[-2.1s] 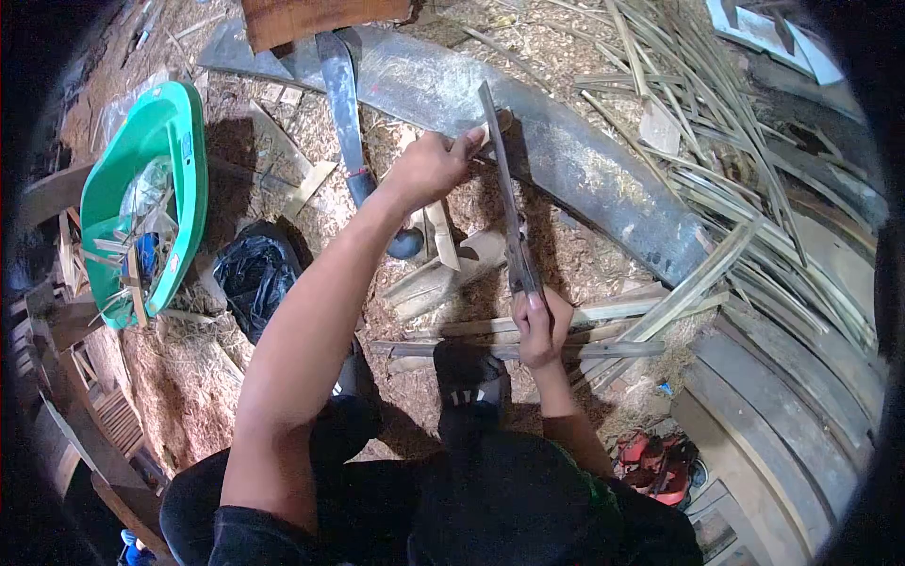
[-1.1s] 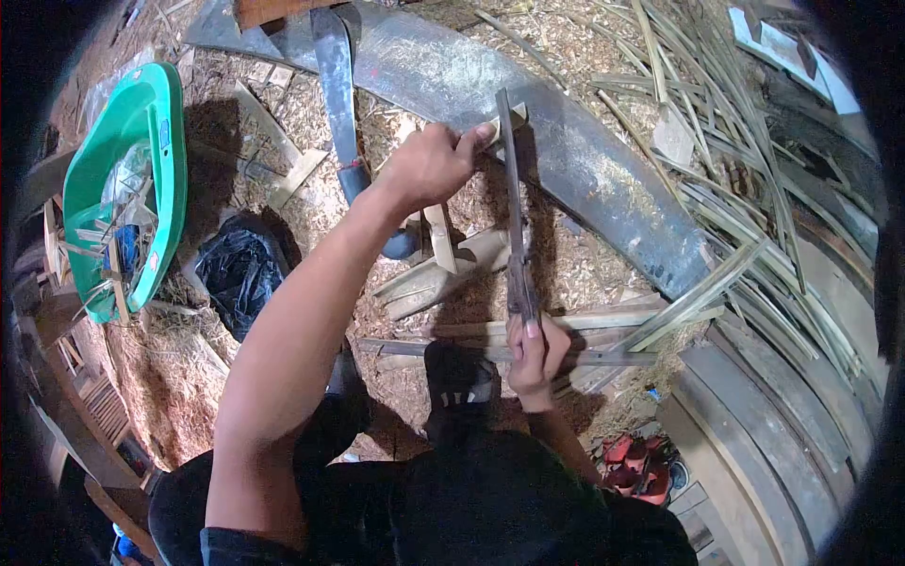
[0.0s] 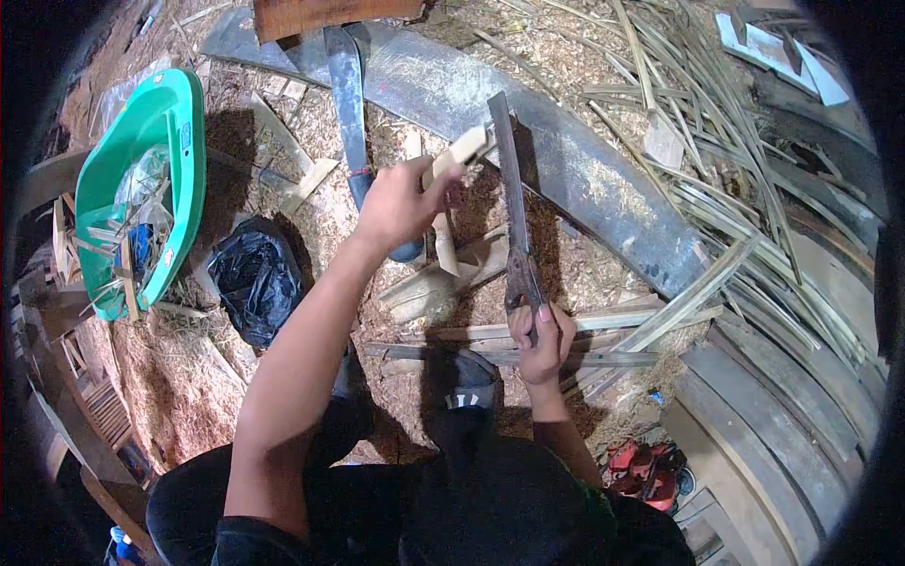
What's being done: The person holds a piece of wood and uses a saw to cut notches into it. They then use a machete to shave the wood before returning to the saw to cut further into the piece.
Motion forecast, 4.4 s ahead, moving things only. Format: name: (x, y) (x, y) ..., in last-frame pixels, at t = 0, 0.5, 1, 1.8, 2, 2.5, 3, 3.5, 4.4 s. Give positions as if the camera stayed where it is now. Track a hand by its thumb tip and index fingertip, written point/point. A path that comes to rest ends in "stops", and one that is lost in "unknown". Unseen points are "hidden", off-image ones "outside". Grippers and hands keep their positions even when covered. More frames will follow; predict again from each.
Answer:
hand saw: (516, 219) (514, 222) (513, 217) (509, 177) (508, 176) (511, 181) (510, 187) (510, 187) (511, 194)
plain pale bamboo strip: (455, 156) (472, 149) (469, 150) (466, 151) (442, 146) (380, 154) stops
bamboo strip with black markings: (481, 149) hidden hidden hidden (475, 144) (476, 146) (468, 150) (466, 149) (460, 155)
left hand: (457, 174)/(433, 183) (459, 161)/(433, 193) (455, 156)/(429, 187) (453, 158)/(431, 176) (443, 173)/(415, 170) (458, 145)/(444, 148) (464, 149)/(438, 181) (465, 149)/(434, 188) (440, 167)/(419, 188)
right hand: (547, 305)/(530, 333) (539, 307)/(524, 329) (538, 309)/(527, 337) (533, 256)/(527, 291) (539, 256)/(529, 290) (535, 258)/(524, 288) (535, 272)/(524, 296) (539, 267)/(533, 299) (539, 281)/(525, 313)

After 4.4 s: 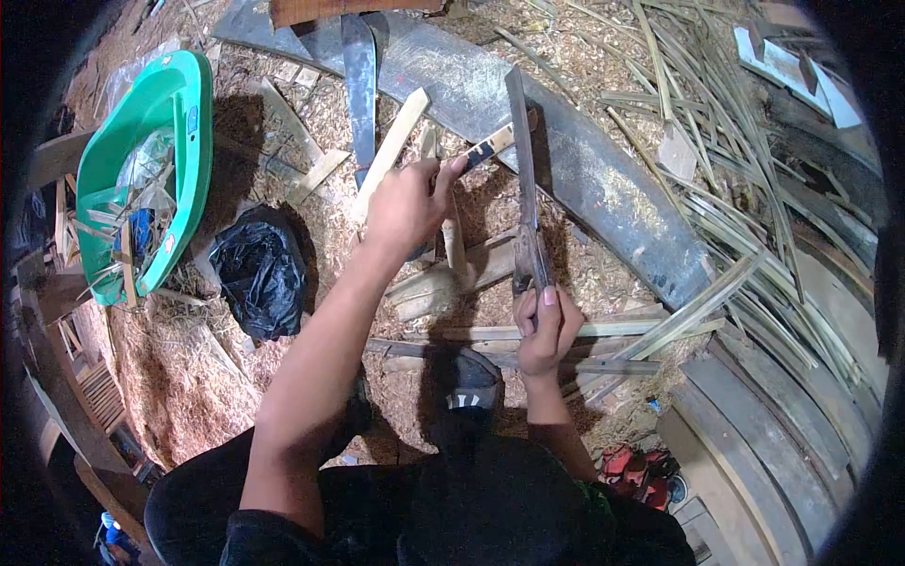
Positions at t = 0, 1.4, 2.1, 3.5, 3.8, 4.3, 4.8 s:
hand saw: (527, 198) (585, 140) (587, 158) (566, 243) (567, 243) (617, 254) (644, 238)
bamboo strip with black markings: (477, 154) (539, 97) (516, 114) (534, 187) (531, 188) (534, 184) (564, 209)
left hand: (456, 165)/(432, 185) (526, 76)/(520, 61) (468, 103)/(477, 86) (530, 196)/(512, 214) (530, 198)/(505, 207) (529, 193)/(508, 200) (555, 211)/(520, 220)
right hand: (551, 287)/(535, 319) (600, 224)/(571, 256) (595, 233)/(568, 267) (565, 326)/(577, 285) (571, 323)/(582, 286) (618, 351)/(634, 313) (646, 288)/(667, 269)

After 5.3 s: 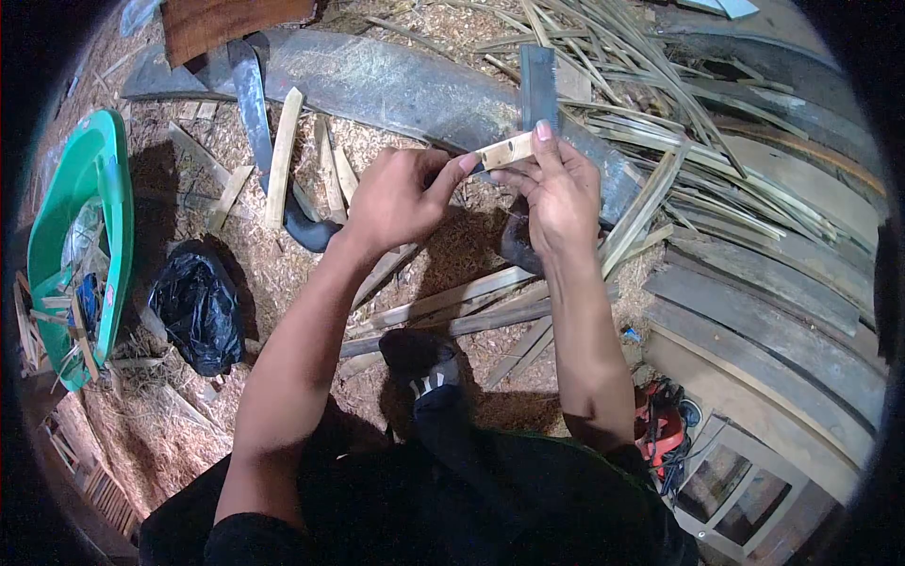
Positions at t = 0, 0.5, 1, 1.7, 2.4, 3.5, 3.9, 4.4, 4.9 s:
hand saw: (537, 110) (537, 154) (531, 176) (447, 159) (444, 148) (466, 170) (466, 173) (465, 166) (462, 162)
bamboo strip with black markings: (484, 158) (463, 159) (401, 130) stops
left hand: (469, 166)/(441, 186) (454, 169)/(429, 184) (395, 142)/(367, 171) (401, 130)/(374, 161) (402, 133)/(382, 164) (394, 136)/(378, 144) (392, 140)/(387, 130) (386, 145)/(387, 135) (391, 131)/(370, 148)
right hand: (543, 122)/(514, 139) (530, 192)/(524, 194) (524, 247)/(526, 255) (489, 239)/(481, 268) (476, 226)/(470, 252) (515, 248)/(505, 281) (518, 250)/(511, 286) (512, 240)/(503, 280) (510, 226)/(497, 261)

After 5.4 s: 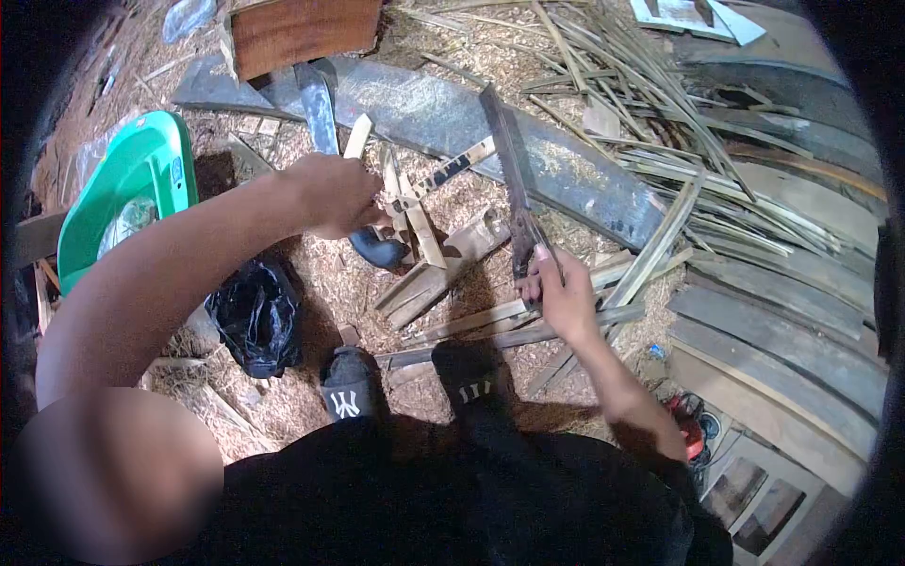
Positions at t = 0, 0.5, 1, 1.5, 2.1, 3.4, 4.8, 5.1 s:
hand saw: (515, 191) (511, 182) (482, 173) (480, 179) (474, 189) (469, 187) (466, 178) (467, 158)
bamboo strip with black markings: (444, 174) (469, 172) (432, 162) (442, 144) (449, 142) (446, 139) stops
left hand: (383, 223)/(359, 196) (474, 175)/(473, 172) (426, 170)/(422, 177) (417, 175)/(440, 138) (410, 175)/(453, 131) (420, 169)/(443, 135) (418, 165)/(436, 142) (420, 161)/(439, 137)
right hand: (543, 248)/(536, 273) (536, 233)/(534, 201) (495, 237)/(502, 206) (490, 249)/(501, 221) (483, 258)/(491, 231) (475, 249)/(485, 227) (476, 241)/(484, 221) (475, 216)/(480, 203)

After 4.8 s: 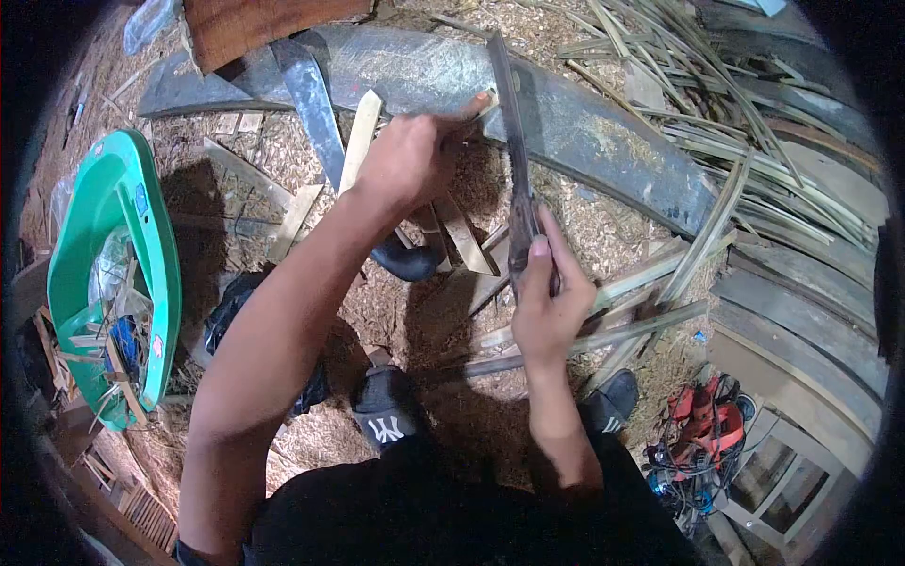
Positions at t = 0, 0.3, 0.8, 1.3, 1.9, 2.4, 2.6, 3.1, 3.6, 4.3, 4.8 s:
hand saw: (518, 167) (515, 141) (515, 178) (512, 145) (510, 129) (514, 185) (514, 164) (513, 170) (521, 171) (521, 186) (533, 183)
bamboo strip with black markings: (479, 110) (481, 112) (480, 116) (483, 113) (483, 114) (483, 116) (482, 117) (476, 110) (497, 133) (499, 151) (502, 142)
left hand: (447, 151)/(467, 120) (450, 146)/(470, 113) (446, 149)/(464, 125) (445, 149)/(464, 111) (445, 150)/(482, 106) (440, 152)/(454, 132) (435, 156)/(462, 114) (449, 138)/(472, 103) (454, 175)/(480, 129) (462, 191)/(495, 143) (474, 172)/(496, 137)
right hand: (538, 249)/(542, 221) (534, 217)/(533, 197) (529, 241)/(541, 206) (528, 217)/(533, 189) (526, 198)/(531, 173) (529, 250)/(533, 222) (532, 236)/(541, 200) (536, 241)/(545, 202) (532, 248)/(537, 218) (524, 269)/(531, 238) (569, 238)/(554, 214)

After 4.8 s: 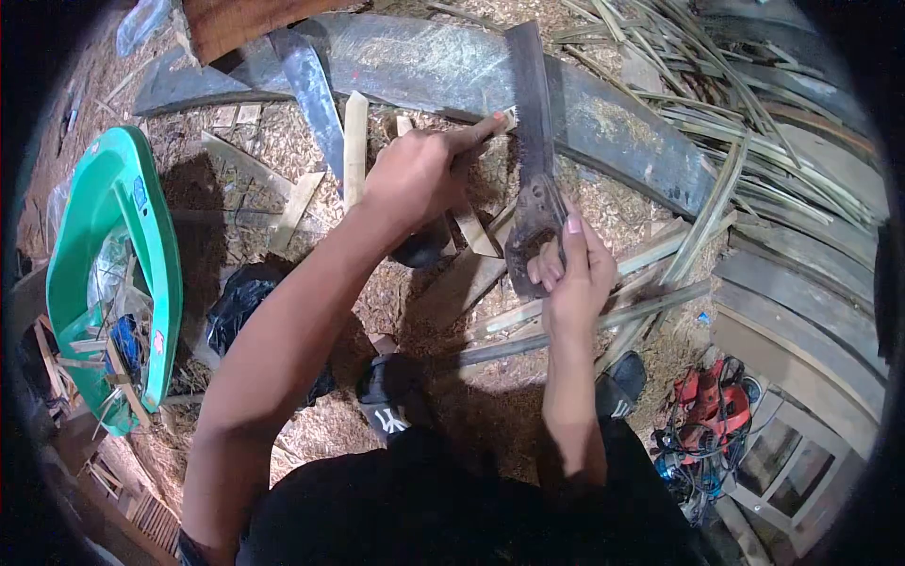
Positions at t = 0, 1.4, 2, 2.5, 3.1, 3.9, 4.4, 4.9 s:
hand saw: (536, 163) (528, 154) (552, 170) (536, 167) (511, 160) (520, 133) (512, 135) (514, 147)
bamboo strip with black markings: (503, 123) (500, 135) (511, 139) (485, 121) (478, 104) (488, 107) (483, 100) (488, 108)
left hand: (477, 154)/(498, 119) (470, 173)/(499, 123) (490, 167)/(506, 129) (456, 155)/(487, 107) (450, 141)/(479, 95) (453, 143)/(479, 100) (446, 142)/(476, 96) (463, 137)/(478, 106)
right hand: (575, 216)/(557, 193) (550, 220)/(553, 194) (579, 245)/(577, 209) (554, 258)/(567, 219) (530, 252)/(541, 208) (546, 193)/(550, 166) (531, 209)/(538, 175) (527, 225)/(533, 192)

